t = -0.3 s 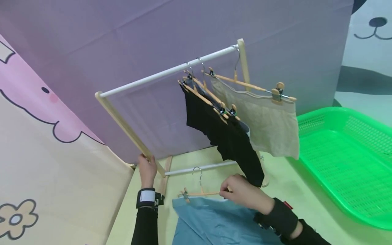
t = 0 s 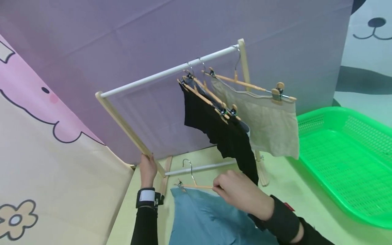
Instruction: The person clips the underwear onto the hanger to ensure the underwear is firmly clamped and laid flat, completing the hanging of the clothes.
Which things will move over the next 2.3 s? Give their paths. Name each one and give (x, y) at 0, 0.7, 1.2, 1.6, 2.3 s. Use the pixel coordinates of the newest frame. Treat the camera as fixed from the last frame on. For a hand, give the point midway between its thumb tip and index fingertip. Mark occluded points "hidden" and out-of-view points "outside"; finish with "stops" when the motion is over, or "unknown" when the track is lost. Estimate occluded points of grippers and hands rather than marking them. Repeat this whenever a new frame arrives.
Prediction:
light blue underwear on a wooden clip hanger: (211, 214) (210, 161) (203, 140) (203, 133) (205, 136)
right hand: (216, 192) (205, 143) (198, 113) (195, 103) (194, 104)

